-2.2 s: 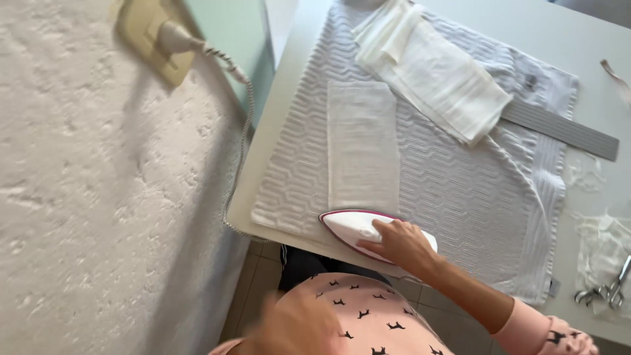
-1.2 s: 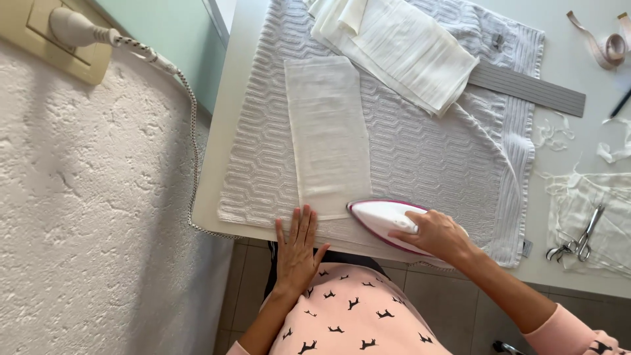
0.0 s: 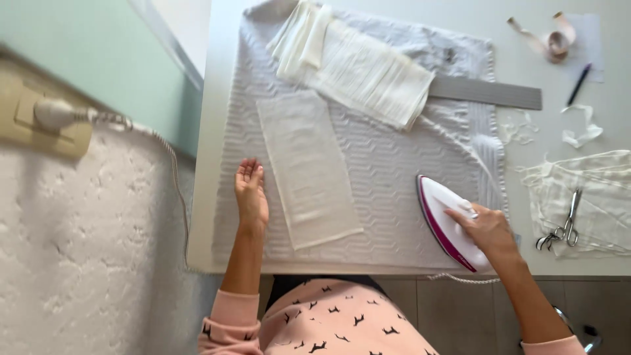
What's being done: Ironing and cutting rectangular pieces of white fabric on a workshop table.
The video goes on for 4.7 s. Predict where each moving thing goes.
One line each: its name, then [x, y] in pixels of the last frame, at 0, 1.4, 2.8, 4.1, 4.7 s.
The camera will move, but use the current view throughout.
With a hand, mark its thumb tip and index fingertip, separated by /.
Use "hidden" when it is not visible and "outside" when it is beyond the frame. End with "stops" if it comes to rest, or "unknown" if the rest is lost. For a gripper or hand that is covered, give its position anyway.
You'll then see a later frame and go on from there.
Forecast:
white and magenta iron: [454, 223] [477, 235] stops
hemmed white fabric rectangle: [310, 170] [331, 229] [335, 195] [335, 180] [345, 197]
left hand: [262, 168]/[247, 160] [265, 222]/[267, 208] [396, 186]/[396, 184] [394, 224]/[392, 226] [369, 221]/[387, 231]
right hand: [445, 215]/[466, 224] [424, 224]/[420, 217] [378, 241]/[398, 229] [378, 246]/[380, 241] [376, 246]/[380, 241]

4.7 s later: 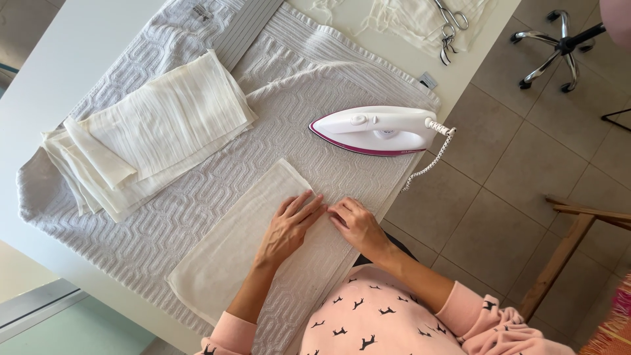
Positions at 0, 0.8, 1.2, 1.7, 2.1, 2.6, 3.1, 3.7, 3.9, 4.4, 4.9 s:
white and magenta iron: [375, 130] [395, 231] [378, 235] [368, 223] [360, 214] [346, 204] [332, 191] [319, 191] stops
left hand: [305, 217]/[323, 206] [305, 210]/[323, 202] [303, 212]/[321, 202] [296, 168]/[299, 166] [291, 160]/[290, 161] [285, 157]/[287, 157] [276, 158]/[283, 158] [280, 199]/[266, 174] [290, 197]/[272, 174] [289, 196]/[276, 172] [288, 192]/[273, 169]
right hand: [334, 217]/[331, 213] [382, 238]/[391, 236] [378, 245]/[394, 246] [365, 236]/[380, 236] [357, 228]/[371, 228] [340, 216]/[355, 216] [327, 202]/[346, 202] [311, 198]/[332, 198] [312, 198]/[334, 194] [309, 199]/[332, 195] [311, 195]/[338, 194]

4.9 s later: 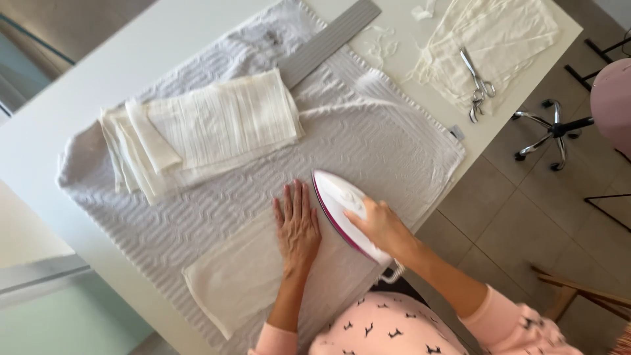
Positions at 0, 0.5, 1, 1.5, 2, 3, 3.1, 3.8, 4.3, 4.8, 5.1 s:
white and magenta iron: [350, 213] [348, 208] [354, 217] [378, 242] [399, 194] [405, 187] stops
hemmed white fabric rectangle: [251, 266] [251, 266] [251, 266] [251, 266] [251, 266] [272, 261] [269, 263] [267, 269] [263, 268] [198, 199] [204, 142]
left hand: [315, 208]/[306, 184] [315, 206]/[305, 182] [313, 206]/[305, 182] [312, 207]/[299, 182] [176, 285]/[168, 277] [196, 281]/[192, 282] [193, 283]/[188, 283] [195, 290]/[191, 289] [202, 309]/[199, 308] [105, 218]/[88, 217] [110, 138]/[91, 130]
right hand: [342, 213]/[363, 219] [341, 210]/[360, 218] [347, 220]/[367, 228] [378, 245]/[392, 248] [374, 186]/[387, 170] [318, 190]/[319, 183] [318, 190]/[320, 180] [324, 195]/[322, 191] [333, 207]/[329, 207] [292, 129]/[286, 115] [282, 95]/[278, 79]

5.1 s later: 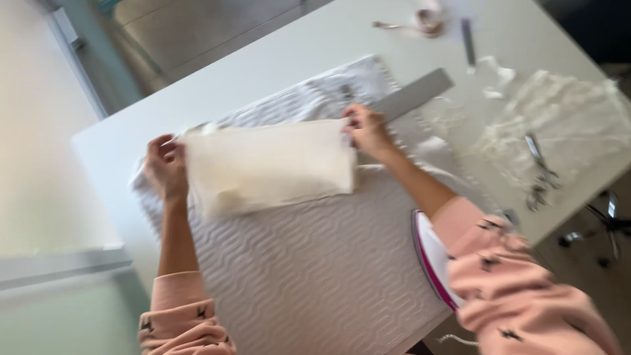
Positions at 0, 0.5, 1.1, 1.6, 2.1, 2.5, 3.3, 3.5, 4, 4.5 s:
hemmed white fabric rectangle: [268, 166] [280, 139] stops
white fabric piece with marked line: hidden hidden hidden [532, 110] [540, 108] [550, 124] [588, 115] [587, 121] [430, 163] [344, 249]
metal scissors: [539, 172] [559, 127] [580, 142] outside outside outside outside outside outside hidden
left hand: [181, 144]/[167, 134] [268, 177]/[267, 155] [497, 124]/[497, 109] [500, 107]/[494, 102] [560, 95]/[558, 92] [572, 123]/[580, 108] outside outside [350, 184]/[361, 189] outside
right hand: [344, 130]/[343, 115] [538, 137]/[545, 132] [550, 153]/[555, 155] [610, 231]/[600, 226] outside outside outside outside [628, 191]/[626, 189] [363, 156]/[367, 152]

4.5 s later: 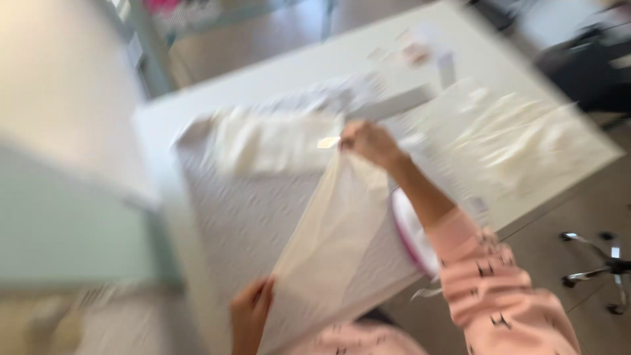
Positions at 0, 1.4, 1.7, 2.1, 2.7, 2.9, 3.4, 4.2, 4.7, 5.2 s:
white fabric piece with marked line: [325, 242] [303, 226] [303, 226] [301, 242] [298, 226] [298, 226] [298, 226] [296, 227] [313, 255] [314, 266]
metal scissors: hidden [275, 324] [269, 320] [265, 340] [265, 327] [291, 326] [521, 201] [512, 179] stops
left hand: [219, 348]/[224, 342] [232, 309]/[231, 306] [236, 312]/[235, 310] [238, 332]/[239, 327] [233, 323]/[233, 318] [243, 297]/[240, 296] [437, 147]/[442, 143] [278, 223]/[269, 220] [284, 295]/[280, 296] [248, 278]/[244, 274]
right hand: [345, 142]/[349, 139] [271, 345]/[270, 332] [264, 338]/[265, 325] [259, 354]/[262, 347] [260, 343]/[263, 341] [294, 346]/[283, 329] [512, 214]/[520, 187] [318, 183]/[307, 172] [366, 223]/[371, 220] [378, 209]/[382, 209]

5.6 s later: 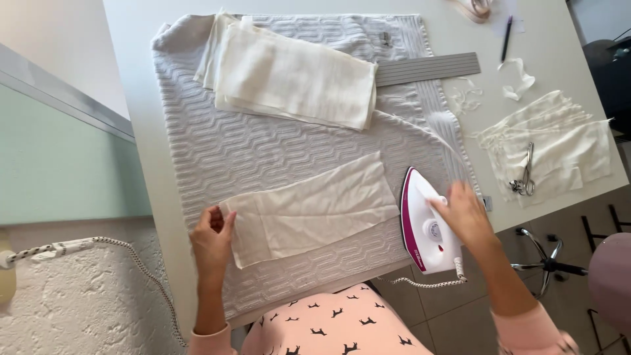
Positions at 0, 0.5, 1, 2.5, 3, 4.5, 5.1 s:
white and magenta iron: [430, 223] [369, 227] [304, 215] [387, 196] [390, 189] [426, 203] [424, 201]
white fabric piece with marked line: [311, 212] [292, 204] [292, 204] [292, 204] [292, 204] [319, 214] [329, 201]
left hand: [235, 215]/[224, 211] [234, 212]/[228, 215] [227, 217]/[222, 221] [261, 214]/[240, 191] [248, 217]/[223, 198] [246, 224]/[236, 219] [263, 255]/[265, 244]
right hand: [424, 202]/[445, 195] [363, 221]/[378, 226] [295, 220]/[310, 213] [383, 181]/[397, 199] [386, 176]/[398, 199] [416, 188]/[429, 201] [422, 189]/[430, 197]

